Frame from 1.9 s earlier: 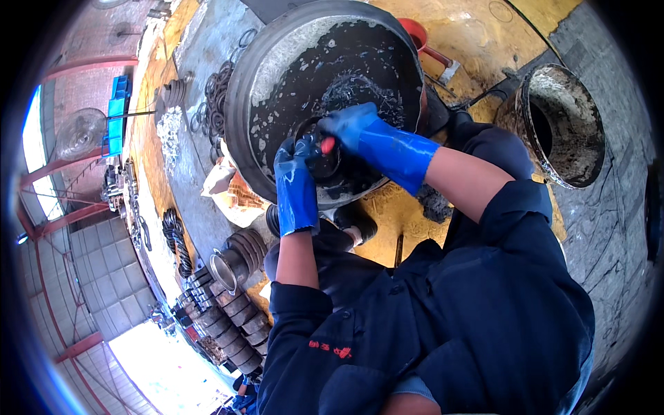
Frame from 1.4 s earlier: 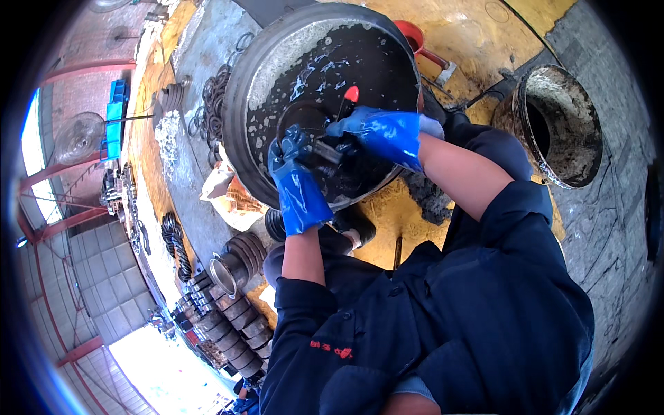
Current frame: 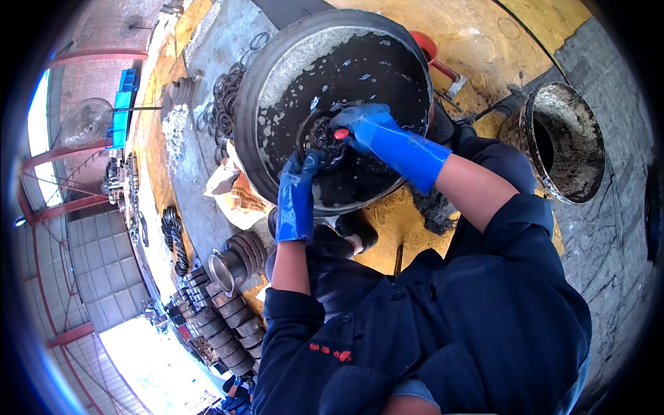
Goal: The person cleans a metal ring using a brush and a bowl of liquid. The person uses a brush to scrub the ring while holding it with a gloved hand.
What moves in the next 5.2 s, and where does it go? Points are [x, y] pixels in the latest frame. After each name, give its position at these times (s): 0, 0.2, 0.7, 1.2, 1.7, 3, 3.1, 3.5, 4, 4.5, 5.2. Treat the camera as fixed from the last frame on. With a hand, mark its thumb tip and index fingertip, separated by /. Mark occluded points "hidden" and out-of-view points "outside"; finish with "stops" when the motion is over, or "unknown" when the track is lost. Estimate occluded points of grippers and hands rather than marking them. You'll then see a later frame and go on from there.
paintbrush with red-tipped black handle: [340, 135] [356, 130] [351, 128] [337, 129] [369, 97] hidden hidden hidden hidden [373, 88] [333, 140]
dark metal ring: [323, 140] [327, 127] [326, 136] [319, 153] [306, 135] [190, 113] [203, 112] hidden hidden hidden hidden
dark metal ring: hidden hidden hidden hidden hidden hidden hidden hidden hidden [365, 169] [326, 168]
left hand: [314, 156]/[319, 152] [319, 150]/[321, 145] [320, 155]/[322, 149] [324, 164]/[319, 155] [301, 159]/[304, 151] [244, 135]/[250, 128] [291, 133]/[291, 128] [354, 142]/[339, 130] [365, 155]/[361, 138] [358, 175]/[359, 159] [321, 164]/[325, 158]
right hand: [337, 136]/[334, 123] [346, 128]/[351, 129] [349, 131]/[356, 123] [325, 133]/[328, 134] [371, 88]/[365, 97] unknown

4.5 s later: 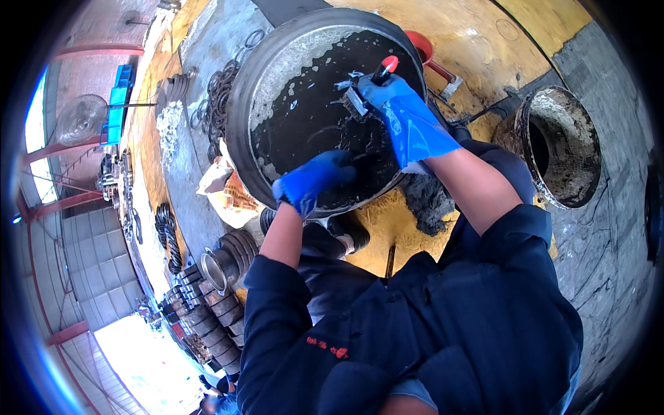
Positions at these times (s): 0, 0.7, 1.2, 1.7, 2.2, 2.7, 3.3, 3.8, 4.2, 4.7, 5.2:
paintbrush with red-tipped black handle: [368, 88] [326, 140] [360, 121] [322, 136] [309, 139] [344, 127] [342, 125] [347, 133] [325, 156] [324, 124] [354, 115]
dark metal ring: [358, 169] [320, 168] [324, 155] [323, 160] [313, 159] [312, 156] [302, 151] [300, 136] [311, 158] [315, 152] [305, 140]
left hand: [351, 175]/[352, 159] [314, 163]/[318, 158] [314, 166]/[314, 158] [316, 168]/[317, 158] [305, 171]/[305, 163] [302, 169]/[299, 160] [291, 168]/[290, 158] [282, 160]/[281, 151] [309, 156]/[299, 138] [302, 147]/[304, 139] [290, 141]/[290, 132]
right hand: [359, 84]/[361, 89] [314, 145]/[311, 141] [353, 117]/[354, 123] [318, 134]/[315, 126] [301, 146]/[296, 141] [337, 130]/[342, 128] [331, 133]/[335, 130] [331, 134]/[339, 136] [352, 148]/[348, 140] [321, 130]/[314, 122] [339, 124]/[346, 119]

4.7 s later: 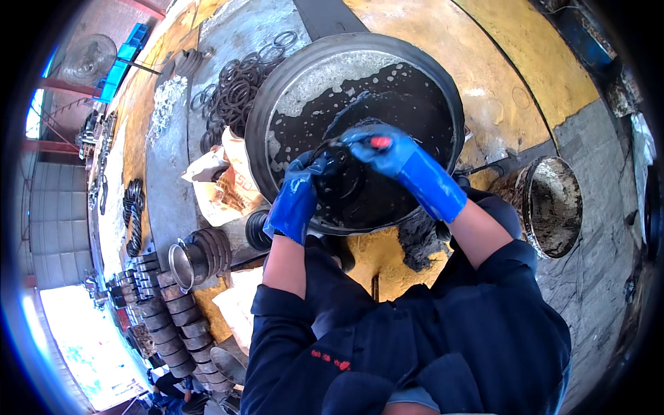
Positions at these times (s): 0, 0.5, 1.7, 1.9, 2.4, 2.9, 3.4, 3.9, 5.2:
paintbrush with red-tipped black handle: [358, 144] [379, 143] [365, 155] [360, 150] [367, 150] [362, 168] [370, 159] [366, 161] [364, 149]
dark metal ring: [336, 169] [328, 155] [327, 150] [331, 152] [337, 153] [339, 158] [333, 139] [345, 168] [325, 153]
left hand: [326, 161]/[328, 153] [313, 152]/[313, 142] [321, 147]/[320, 137] [330, 148]/[331, 138] [332, 150]/[334, 141] [334, 154]/[335, 145] [304, 146]/[309, 131] [345, 169]/[347, 155] [316, 150]/[315, 141]
right hand: [354, 150]/[348, 140] [365, 148]/[368, 145] [354, 155]/[355, 155] [356, 147]/[358, 138] [357, 149]/[354, 150] [354, 166]/[350, 171] [357, 148]/[358, 154] [370, 161]/[369, 151] [359, 152]/[357, 145]

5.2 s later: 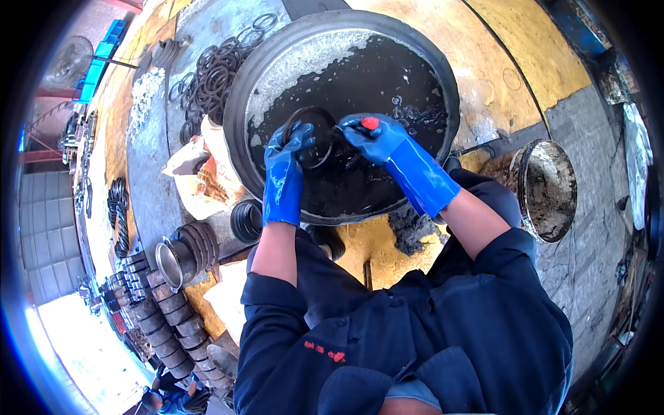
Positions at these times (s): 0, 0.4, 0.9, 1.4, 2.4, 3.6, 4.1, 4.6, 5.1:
paintbrush with red-tipped black handle: [353, 131] [351, 145] [335, 154] [344, 143] [357, 113] [358, 143] [371, 116] [379, 113] [341, 131]
dark metal ring: [310, 137] [323, 135] [323, 139] [306, 134] [320, 143] [331, 159] [344, 153] [338, 156] [316, 148]
left hand: [301, 134]/[299, 124] [310, 134]/[310, 121] [311, 137]/[312, 125] [289, 134]/[290, 124] [300, 135]/[303, 126] [322, 147]/[324, 146] [344, 169]/[344, 162] [333, 162]/[337, 150] [327, 153]/[328, 140]
right hand: [348, 135]/[345, 127] [344, 142]/[343, 142] [341, 155]/[343, 143] [338, 139]/[337, 139] [348, 117]/[343, 108] [347, 147]/[351, 147] [357, 119]/[358, 124] [369, 108]/[366, 114] [330, 130]/[323, 127]

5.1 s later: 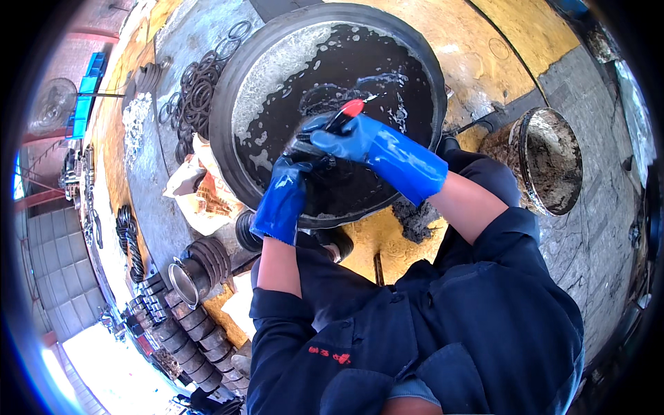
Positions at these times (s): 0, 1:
paintbrush with red-tipped black handle: [327, 130] [341, 151]
right hand: [315, 131]/[308, 128] [327, 155]/[326, 160]

